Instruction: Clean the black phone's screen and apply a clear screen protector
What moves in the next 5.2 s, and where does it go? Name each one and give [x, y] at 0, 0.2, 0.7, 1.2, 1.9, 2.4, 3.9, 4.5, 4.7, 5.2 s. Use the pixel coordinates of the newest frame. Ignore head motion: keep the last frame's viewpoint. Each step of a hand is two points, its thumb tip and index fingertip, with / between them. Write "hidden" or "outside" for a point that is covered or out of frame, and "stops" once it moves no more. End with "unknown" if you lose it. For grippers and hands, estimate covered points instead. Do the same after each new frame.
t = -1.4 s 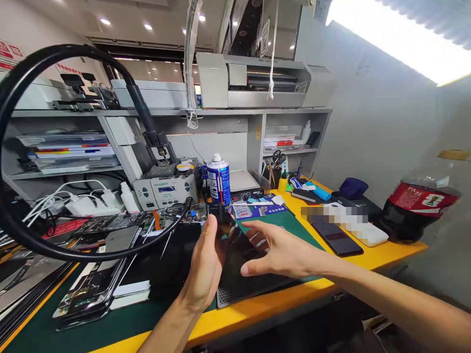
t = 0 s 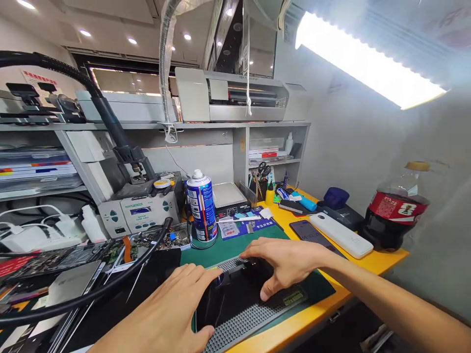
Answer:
clear screen protector with black border: hidden hidden [246, 193] [247, 193] [247, 192] [250, 184] [139, 232] [138, 233] [139, 232] [152, 232]
left hand: [204, 324]/[224, 276] [210, 319]/[227, 270] [199, 267]/[207, 250] [198, 270]/[207, 253] [198, 271]/[207, 254] [197, 270]/[206, 253] [140, 227]/[136, 230] [137, 231]/[133, 234] [139, 231]/[134, 234] [154, 231]/[149, 235]
right hand: [264, 296]/[242, 253] [258, 210]/[260, 208] [252, 196]/[257, 194] [252, 196]/[257, 193] [251, 192]/[256, 189] [255, 181]/[259, 185] [195, 204]/[200, 201] [192, 204]/[199, 199] [188, 206]/[196, 202] [226, 190]/[227, 198]

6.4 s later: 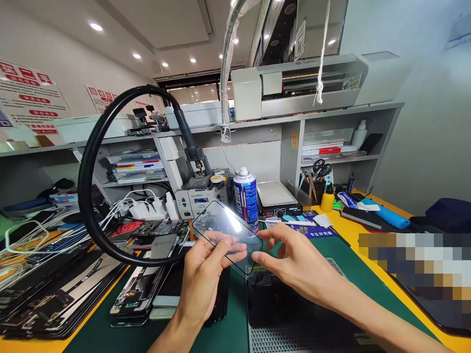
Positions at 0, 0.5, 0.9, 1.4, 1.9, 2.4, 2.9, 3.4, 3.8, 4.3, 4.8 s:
clear screen protector with black border: [227, 236] [229, 237] [230, 239] [234, 234] [235, 241] [233, 258] [241, 272] [276, 276] [287, 269] [291, 282] [293, 291]
clear backing film: hidden hidden hidden hidden hidden [217, 246] [214, 250] [206, 253] [190, 244] [189, 250] [192, 257]
left hand: [231, 236]/[228, 241] [236, 238]/[232, 242] [238, 241]/[235, 248] [249, 281]/[254, 265] [248, 279]/[254, 286] [227, 284]/[235, 286] [197, 273]/[206, 272] [177, 253]/[183, 250] [163, 248]/[162, 254] [158, 259]/[160, 261] [163, 258]/[157, 263]
right hand: [255, 252]/[258, 238] [252, 269]/[253, 235] [256, 270]/[253, 236] [259, 272]/[257, 237] [260, 281]/[258, 243] [264, 298]/[257, 259] [269, 308]/[262, 259] [303, 298]/[291, 258] [325, 291]/[303, 246] [326, 288]/[298, 251] [331, 313]/[306, 271]

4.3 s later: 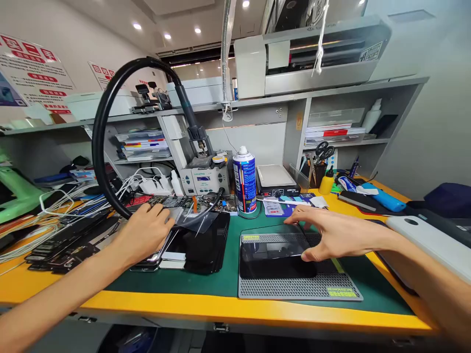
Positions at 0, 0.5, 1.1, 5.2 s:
clear screen protector with black border: [278, 247] [280, 255] [274, 255] [267, 247]
left hand: [165, 223]/[167, 226] [169, 223]/[164, 227] [245, 278]/[255, 236] [243, 267]/[246, 238]
right hand: [308, 252]/[288, 224] [309, 271]/[294, 241] [307, 272]/[288, 242] unknown

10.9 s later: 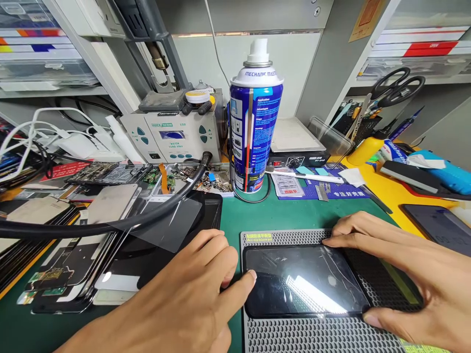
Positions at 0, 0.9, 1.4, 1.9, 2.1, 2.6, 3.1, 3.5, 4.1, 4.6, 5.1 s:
clear screen protector with black border: [303, 280] [296, 280] [298, 280] [305, 281] [305, 283] [307, 282] [311, 284] [314, 284] [319, 286] stops

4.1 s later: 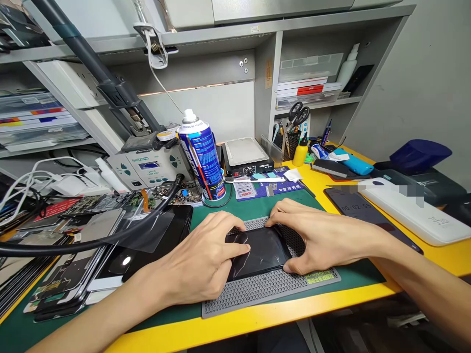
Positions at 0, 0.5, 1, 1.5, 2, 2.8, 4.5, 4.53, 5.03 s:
left hand: [224, 252]/[253, 252] [232, 252]/[260, 250] [237, 252]/[266, 250] [239, 252]/[267, 250] [242, 252]/[271, 251] [254, 246]/[280, 249] [221, 263]/[225, 236] [222, 263]/[225, 236] [225, 250]/[224, 239]

